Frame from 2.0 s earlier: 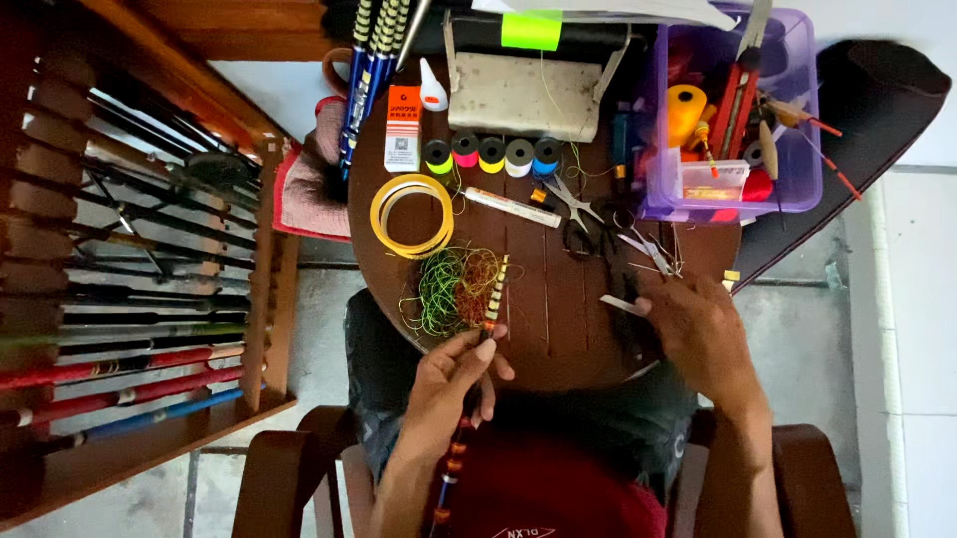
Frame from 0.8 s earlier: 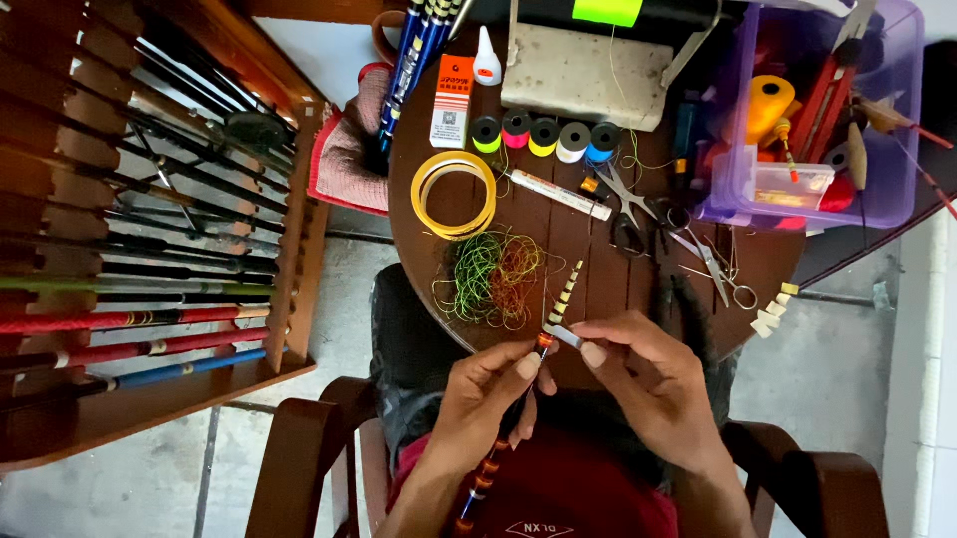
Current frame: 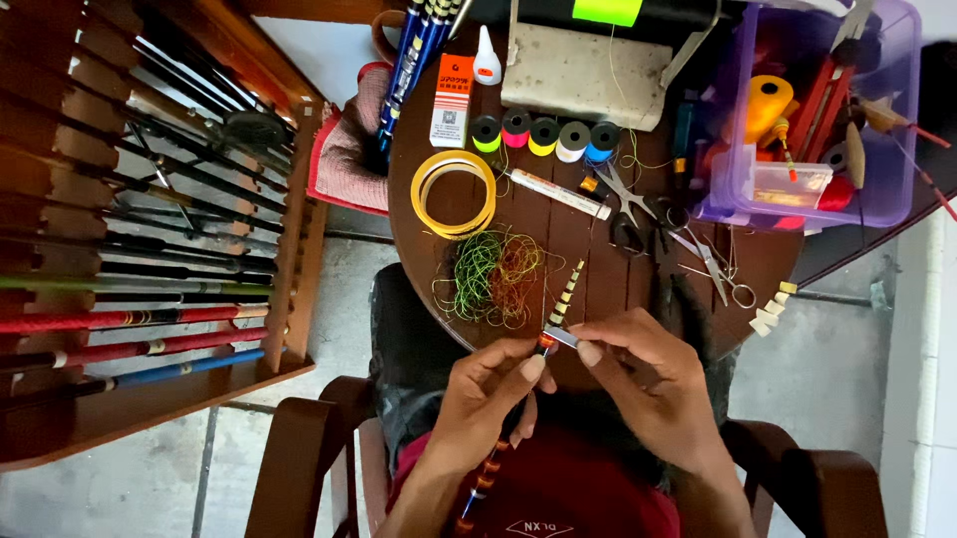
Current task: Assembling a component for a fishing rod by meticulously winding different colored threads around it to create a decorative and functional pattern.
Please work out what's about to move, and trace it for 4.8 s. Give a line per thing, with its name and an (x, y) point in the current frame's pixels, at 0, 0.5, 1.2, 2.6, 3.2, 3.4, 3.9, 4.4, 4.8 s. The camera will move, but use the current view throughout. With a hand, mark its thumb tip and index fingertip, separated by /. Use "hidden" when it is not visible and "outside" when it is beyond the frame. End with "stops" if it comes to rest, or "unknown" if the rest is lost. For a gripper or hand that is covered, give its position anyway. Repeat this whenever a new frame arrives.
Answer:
telescopic fishing rod with orange bands: (517, 407) (518, 407) (517, 408) (514, 396) (503, 398) (498, 398) (509, 397) stops
silver cutter blade: (562, 336) (566, 337) (572, 341) (653, 328) stops
left hand: (536, 363)/(550, 358) (535, 366)/(548, 352) (541, 368)/(546, 352) (540, 363)/(542, 335) (541, 351)/(544, 349) (527, 345)/(538, 345) (534, 354)/(543, 354) (552, 364)/(541, 371) (550, 365)/(548, 354)
right hand: (585, 350)/(571, 330) (587, 352)/(573, 333) (585, 354)/(569, 342) (561, 333)/(553, 320) (612, 322)/(614, 344) (634, 312)/(633, 341) (542, 317)/(543, 330) (578, 321)/(584, 351) (658, 338)/(652, 366)

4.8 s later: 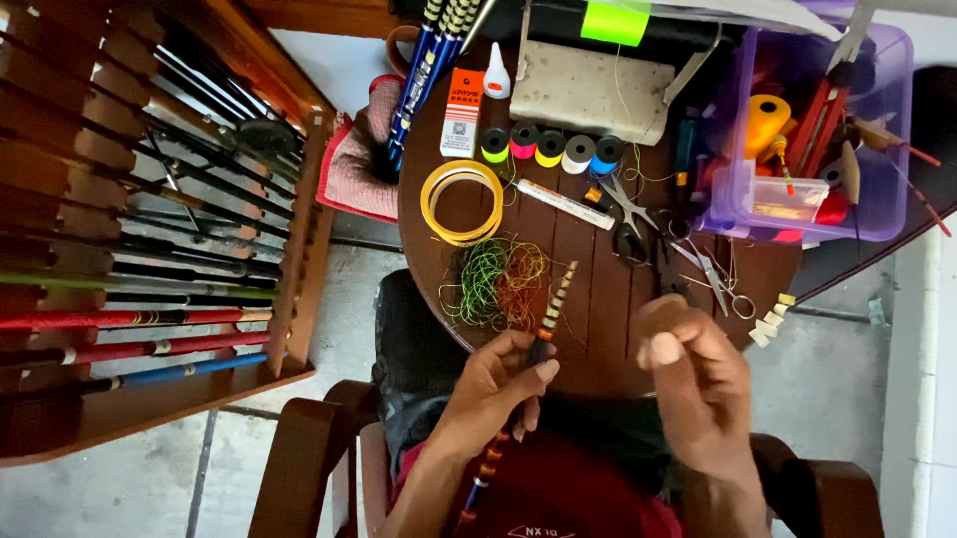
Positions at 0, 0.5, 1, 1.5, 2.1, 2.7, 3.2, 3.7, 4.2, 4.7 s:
telescopic fishing rod with orange bands: (517, 400) (502, 400) (498, 400) (501, 403) (483, 396) (450, 397) (491, 409) (522, 416) (529, 418) (532, 414)
silver cutter blade: (659, 322) (659, 322) (659, 322) (659, 322) (659, 322) (659, 322) (669, 322) (641, 347) (546, 375) (553, 365)
left hand: (554, 369)/(552, 358) (534, 358)/(539, 354) (533, 359)/(537, 350) (541, 363)/(538, 363) (511, 348)/(513, 331) (487, 336)/(484, 345) (542, 361)/(535, 369) (575, 389)/(567, 397) (578, 398)/(583, 398) (581, 394)/(595, 385)
right hand: (661, 341)/(655, 368) (687, 328)/(695, 349) (583, 378)/(585, 397) (825, 385)/(801, 389) (654, 325)/(643, 329) (666, 376)/(654, 399) (696, 328)/(693, 313) (667, 356)/(670, 346) (590, 377)/(579, 365) (580, 376)/(571, 367)

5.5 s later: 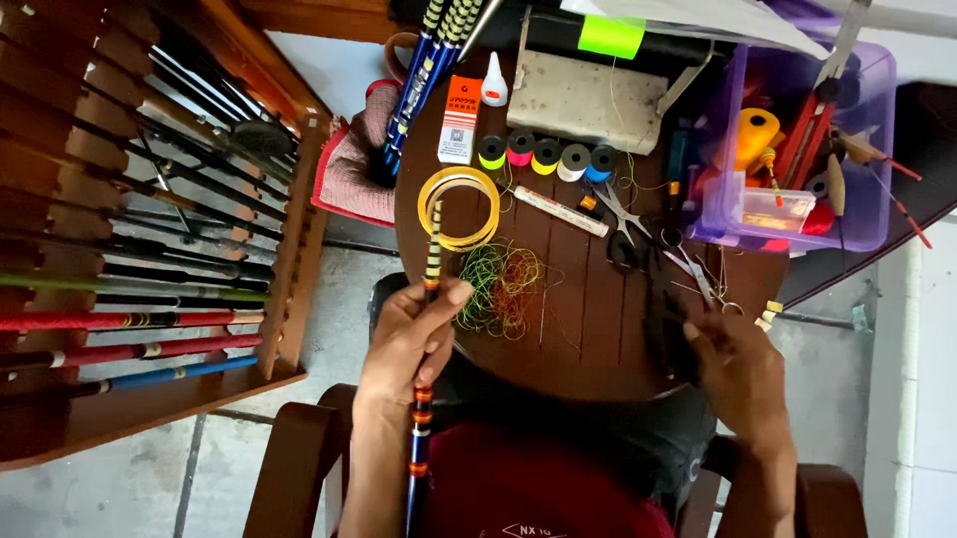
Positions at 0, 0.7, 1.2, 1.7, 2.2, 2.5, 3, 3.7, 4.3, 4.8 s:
telescopic fishing rod with orange bands: (425, 366) (448, 390) (452, 390) (490, 393) (523, 394) (520, 394) (522, 394) stops
silver cutter blade: (639, 341) (679, 326) stops
left hand: (466, 295)/(466, 298) (495, 309)/(498, 310) (495, 313)/(491, 286) (519, 358)/(515, 318) (550, 368)/(547, 330) (545, 361)/(544, 330) (542, 364)/(545, 325) (554, 365)/(543, 326) (547, 364)/(548, 331) (558, 369)/(546, 326)
right hand: (691, 331)/(694, 327) (566, 334)/(568, 323) (552, 290)/(547, 272) (540, 316)/(527, 299) (568, 337)/(565, 349) (593, 342)/(595, 362) (570, 346)/(561, 339) (575, 346)/(576, 359) (564, 344)/(564, 341) (589, 345)/(584, 358)

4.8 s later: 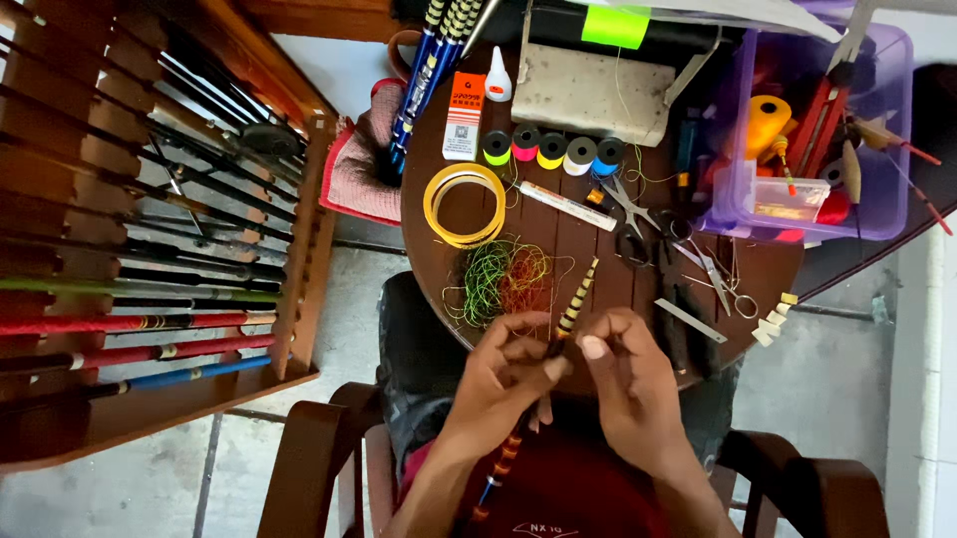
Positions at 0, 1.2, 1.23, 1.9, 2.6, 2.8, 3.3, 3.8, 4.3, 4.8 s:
telescopic fishing rod with orange bands: (534, 392) (498, 394) (496, 394) (471, 385) (491, 386) (497, 388) (492, 389) (486, 391) (477, 394) (462, 394)
left hand: (562, 364)/(550, 322) (539, 345)/(536, 347) (537, 344)/(534, 345) (501, 325)/(504, 325) (493, 338)/(522, 328) (505, 344)/(530, 334) (533, 344)/(532, 335) (523, 338)/(517, 343) (513, 330)/(508, 334) (490, 341)/(497, 326)
right hand: (592, 340)/(587, 353) (610, 357)/(601, 370) (618, 357)/(610, 369) (794, 380)/(822, 398) (538, 322)/(526, 275) (534, 334)/(516, 320) (602, 344)/(589, 354) (692, 356)/(675, 368) (886, 460)/(887, 423) (531, 320)/(521, 315)

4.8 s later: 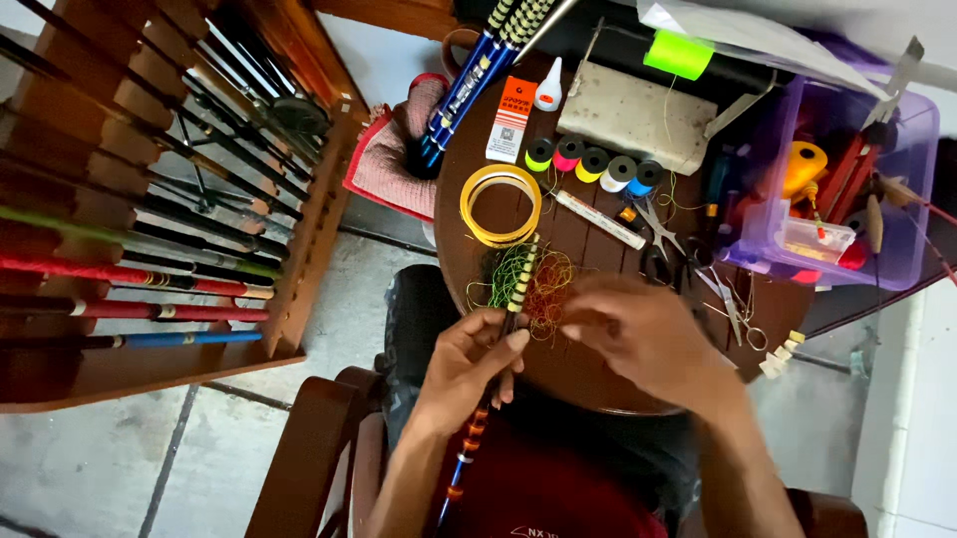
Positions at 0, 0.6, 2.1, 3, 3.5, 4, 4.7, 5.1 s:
telescopic fishing rod with orange bands: (487, 387) (549, 387) (597, 365) (565, 392) (536, 390) (558, 396) (567, 402) (567, 404)
silver cutter blade: (710, 342) (710, 342) (710, 342) (710, 342) (692, 334) (686, 334) (630, 354) (631, 357)
left hand: (522, 338)/(527, 325) (586, 368)/(583, 356) (585, 368)/(599, 372) (584, 357)/(599, 348) (560, 351)/(576, 350) (578, 369)/(586, 368) (584, 381)/(593, 374) (586, 384)/(593, 378)
right hand: (573, 322)/(563, 316) (594, 313)/(578, 329) (665, 268)/(649, 265) (620, 323)/(587, 331) (711, 345)/(711, 328) (694, 356)/(690, 342) (645, 375)/(630, 357) (644, 374)/(631, 356)

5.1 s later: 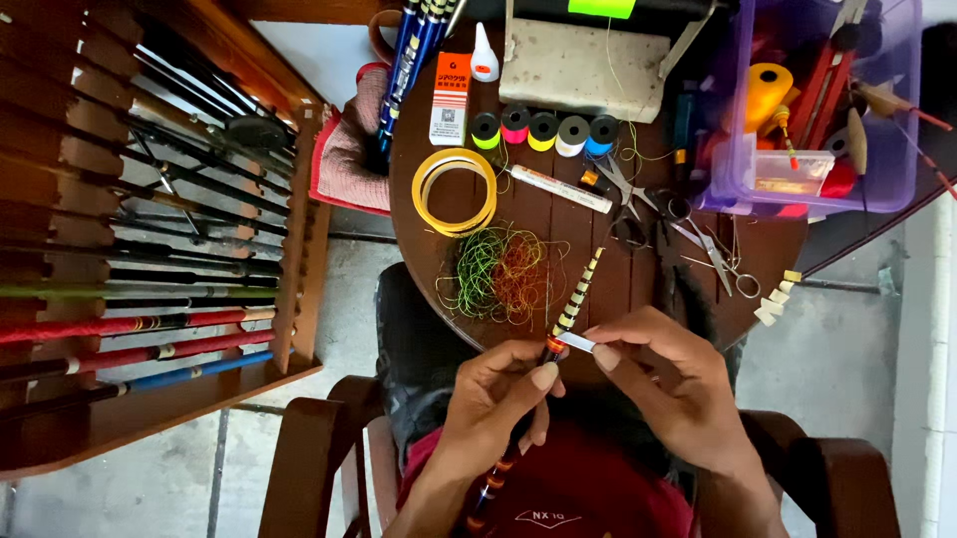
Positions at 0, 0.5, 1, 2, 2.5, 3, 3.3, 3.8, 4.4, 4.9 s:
telescopic fishing rod with orange bands: (531, 395) (534, 393) (527, 379) (517, 379) (524, 383) (510, 383) stops
silver cutter blade: (577, 342) (579, 341) (636, 310) (695, 310) stops
left hand: (547, 371)/(557, 363) (554, 374)/(555, 357) (549, 364)/(542, 349) (533, 352)/(537, 329) (555, 364)/(543, 335) (556, 354)/(542, 337) (539, 339)/(546, 339) (534, 336)/(549, 328) (534, 344)/(544, 344) (531, 347)/(549, 347)
right hand: (603, 353)/(586, 337) (601, 355)/(583, 336) (649, 327)/(635, 323) (615, 318)/(603, 292) (580, 323)/(580, 342) (605, 318)/(588, 329) (654, 320)/(641, 335) (606, 336)/(604, 326) (606, 340)/(608, 357) (604, 334)/(607, 350)

